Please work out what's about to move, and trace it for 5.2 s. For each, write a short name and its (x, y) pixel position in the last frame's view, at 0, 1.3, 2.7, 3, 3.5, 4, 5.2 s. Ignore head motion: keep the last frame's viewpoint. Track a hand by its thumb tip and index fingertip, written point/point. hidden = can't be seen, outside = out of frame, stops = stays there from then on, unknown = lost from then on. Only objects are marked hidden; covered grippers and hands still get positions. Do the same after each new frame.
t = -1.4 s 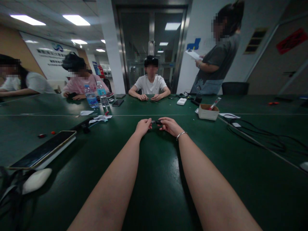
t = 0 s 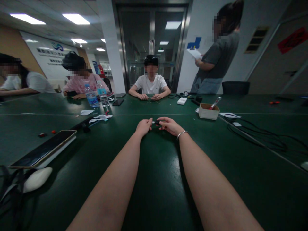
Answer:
left hand: (152, 118)/(152, 127) (154, 120)/(153, 121) stops

